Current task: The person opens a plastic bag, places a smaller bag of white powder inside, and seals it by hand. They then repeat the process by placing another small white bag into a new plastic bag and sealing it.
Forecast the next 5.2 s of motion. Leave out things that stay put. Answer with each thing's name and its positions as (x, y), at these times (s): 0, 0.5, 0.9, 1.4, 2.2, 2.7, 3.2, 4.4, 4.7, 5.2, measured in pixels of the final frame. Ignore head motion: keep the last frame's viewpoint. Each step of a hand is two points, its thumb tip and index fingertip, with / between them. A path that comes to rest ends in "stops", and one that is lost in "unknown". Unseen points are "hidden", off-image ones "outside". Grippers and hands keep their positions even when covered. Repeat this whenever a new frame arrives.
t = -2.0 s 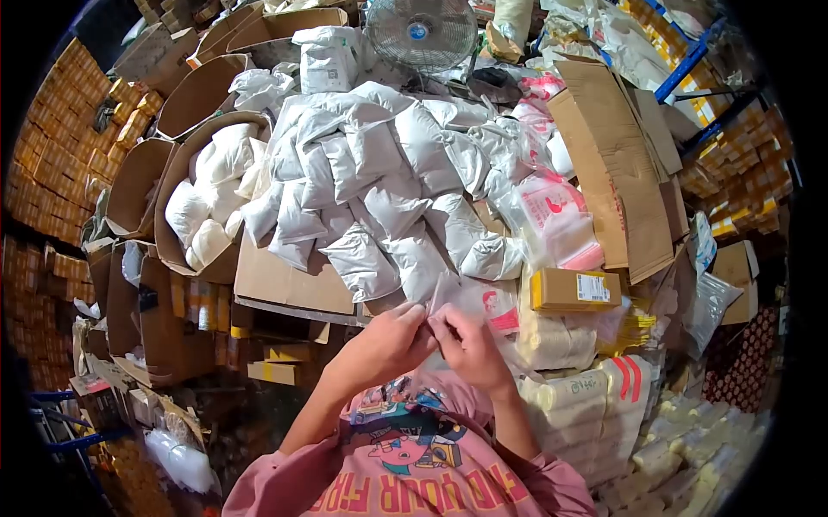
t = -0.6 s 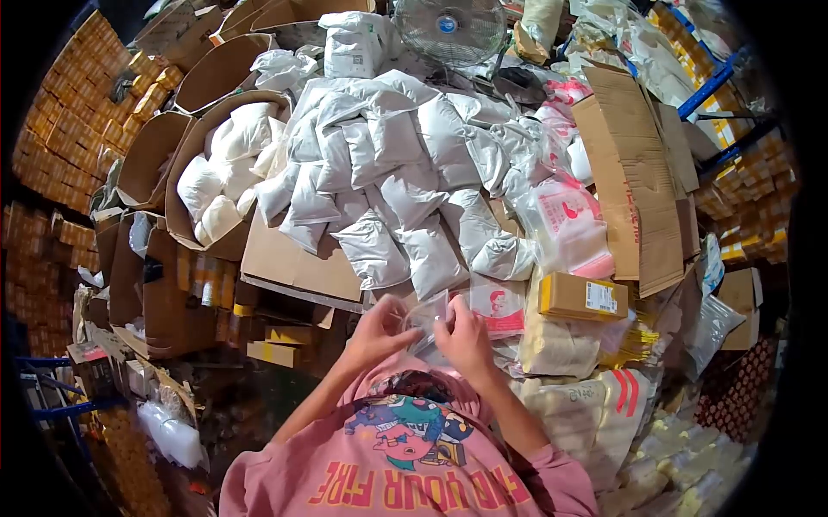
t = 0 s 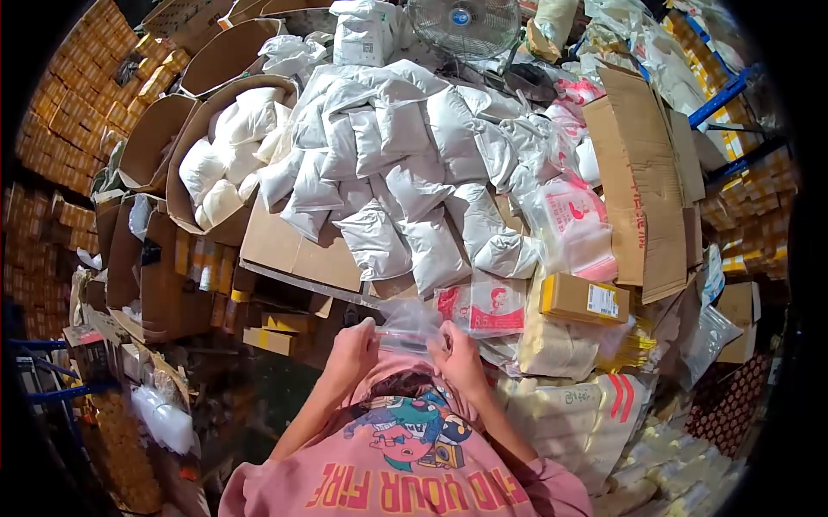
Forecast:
clear zip bag with red seal: (408, 328) (407, 332) (413, 354) (375, 375) (394, 299) (369, 322) (336, 342) (356, 308) stops
white powder pouch with label: (374, 242) (374, 242) (374, 242) (374, 242) (374, 242) (362, 262) (361, 293) (367, 269) stops
left hand: (374, 339)/(369, 338) (371, 343)/(384, 331) (375, 365)/(379, 358) (327, 361)/(325, 357) (364, 275)/(370, 284) (350, 304)/(349, 313) (328, 315)/(323, 324) (337, 301)/(335, 301) (337, 305)/(340, 298) (341, 299)/(332, 299)
right hand: (426, 344)/(437, 345) (442, 335)/(427, 323) (455, 327)/(450, 314) (444, 373)/(445, 365) (413, 266)/(419, 257) (394, 295)/(397, 299) (365, 333)/(364, 336) (381, 309)/(384, 306) (382, 312)/(382, 309) (379, 312)/(381, 318)

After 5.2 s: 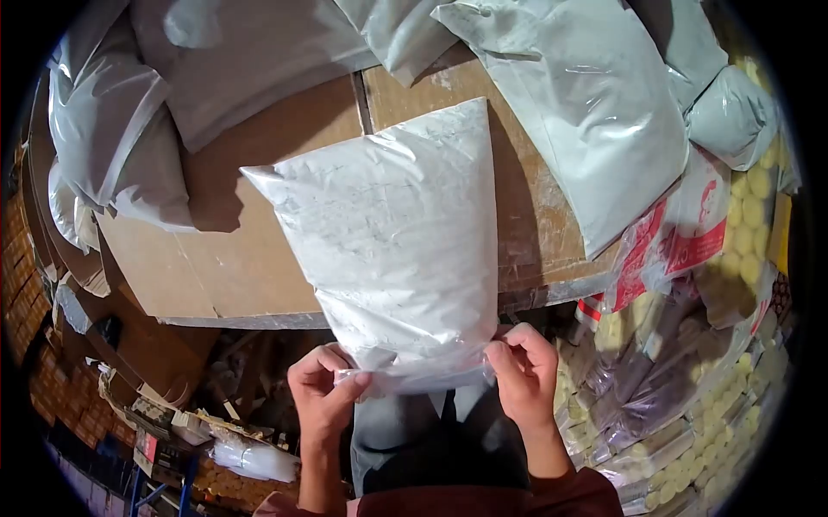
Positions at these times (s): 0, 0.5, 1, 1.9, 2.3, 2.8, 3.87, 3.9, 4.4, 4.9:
clear zip bag with red seal: (420, 370) (413, 404) (422, 365) (384, 436) (353, 432) (428, 448) hidden hidden outside (221, 493)
white powder pouch with label: (392, 239) (396, 270) (384, 242) (355, 350) (304, 296) (399, 355) hidden hidden outside (225, 466)
left hand: (366, 374)/(344, 385) (342, 381)/(354, 354) (369, 382)/(356, 370) (306, 359)/(307, 348) (254, 331)/(248, 292) (333, 339)/(329, 345) unknown
right hand: (487, 350)/(496, 360) (498, 373)/(498, 373) (492, 355)/(513, 345) (459, 330)/(461, 305) (392, 325)/(393, 231) (472, 346)/(485, 341) unknown

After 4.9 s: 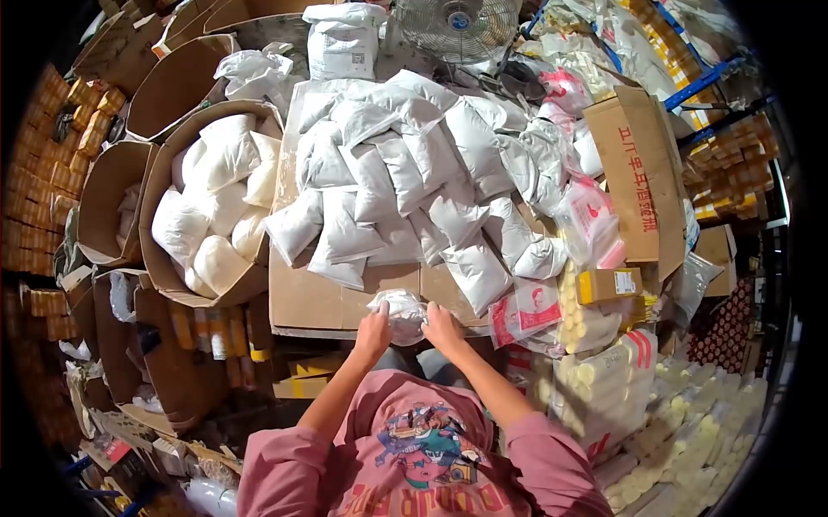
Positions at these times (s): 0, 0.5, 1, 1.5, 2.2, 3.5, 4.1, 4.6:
clear zip bag with red seal: (401, 317) (399, 316) (404, 318) (399, 319) (400, 328) (408, 342) (419, 300) (411, 313)
white powder pouch with label: (401, 314) (398, 313) (404, 316) (399, 317) (400, 325) (408, 340) (418, 299) (411, 305)
left hand: (392, 320)/(387, 310) (372, 321)/(372, 316) (371, 324)/(371, 321) (370, 333)/(365, 331) (368, 344)/(365, 343) (379, 333)/(377, 331) (385, 304)/(391, 299) (386, 348)/(386, 343)
right hand: (424, 322)/(432, 311) (427, 324)/(429, 320) (435, 322)/(438, 320) (431, 328)/(436, 327) (432, 342)/(438, 343) (440, 328)/(439, 329) (452, 301)/(457, 304) (437, 350)/(438, 349)

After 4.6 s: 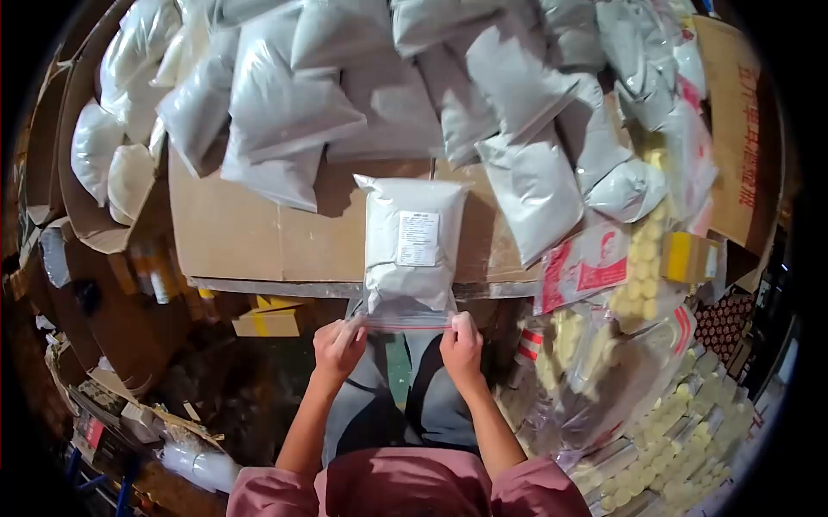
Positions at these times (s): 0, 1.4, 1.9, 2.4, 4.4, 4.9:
clear zip bag with red seal: (410, 256) (402, 255) (399, 256) (406, 254) outside hidden
white powder pouch with label: (411, 240) (403, 241) (400, 243) (406, 243) (156, 509) hidden
left hand: (361, 324)/(360, 318) (426, 348)/(420, 327) (443, 326)/(439, 317) (414, 321)/(410, 317) outside/(166, 503) unknown
right hand: (452, 325)/(454, 326) (447, 326)/(445, 327) (448, 322)/(451, 329) (448, 321)/(452, 327) outside (301, 515)/(300, 477)

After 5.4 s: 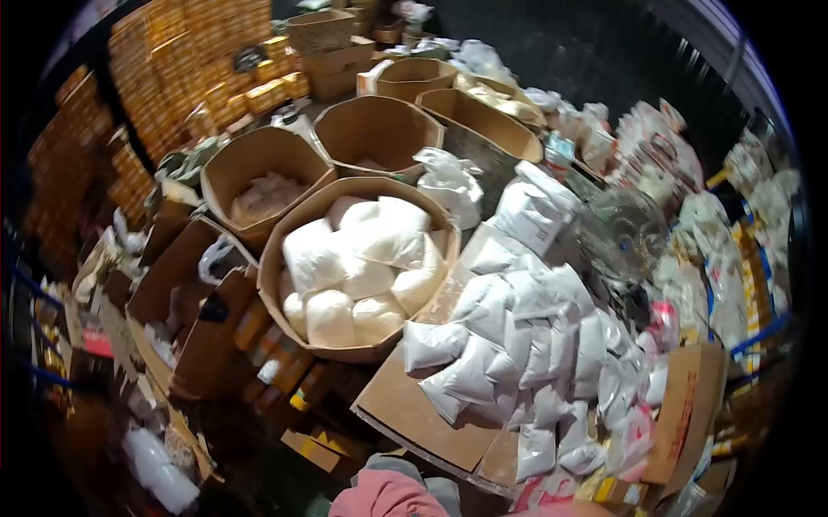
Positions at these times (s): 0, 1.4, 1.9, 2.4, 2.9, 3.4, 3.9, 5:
clear zip bag with red seal: hidden hidden hidden hidden hidden hidden (642, 458) (615, 447)
left hand: (559, 424)/(561, 419) (563, 458)/(559, 460) (421, 476)/(419, 476) (500, 472)/(497, 472) (487, 478)/(484, 473) (477, 464)/(471, 463) (454, 459)/(449, 461) (455, 473)/(451, 472)
right hand: (487, 513)/(487, 512) (570, 476)/(568, 477) (565, 475)/(562, 476) (597, 468)/(597, 473) (628, 471)/(632, 474) (630, 467)/(629, 469) (636, 452)/(638, 460) (595, 438)/(593, 440)

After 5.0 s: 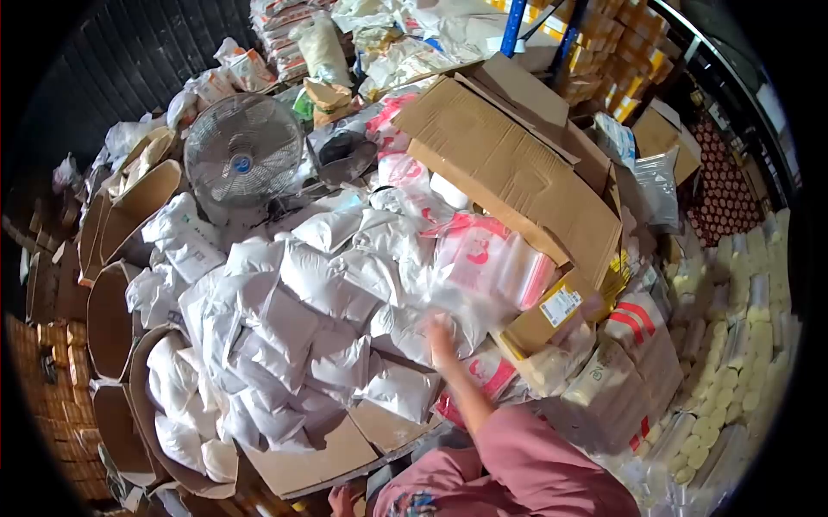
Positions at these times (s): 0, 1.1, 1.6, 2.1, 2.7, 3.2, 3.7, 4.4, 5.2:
clear zip bag with red seal: (463, 308) (378, 416) (380, 449) (395, 437) (394, 431) (397, 429) (392, 442) (393, 455) (404, 479)
left hand: (347, 489)/(350, 488) (390, 395)/(393, 398) (372, 420)/(375, 423) (367, 418)/(371, 417) (375, 436)/(376, 424) (368, 435)/(373, 425) (372, 441)/(370, 430) (383, 456)/(386, 460) (402, 472)/(397, 472)
right hand: (423, 334)/(425, 336) (400, 404)/(389, 389) (382, 431)/(372, 424) (375, 430)/(375, 419) (382, 439)/(380, 423) (380, 429)/(377, 423) (371, 425)/(372, 425) (382, 441)/(388, 439) (397, 465)/(403, 461)

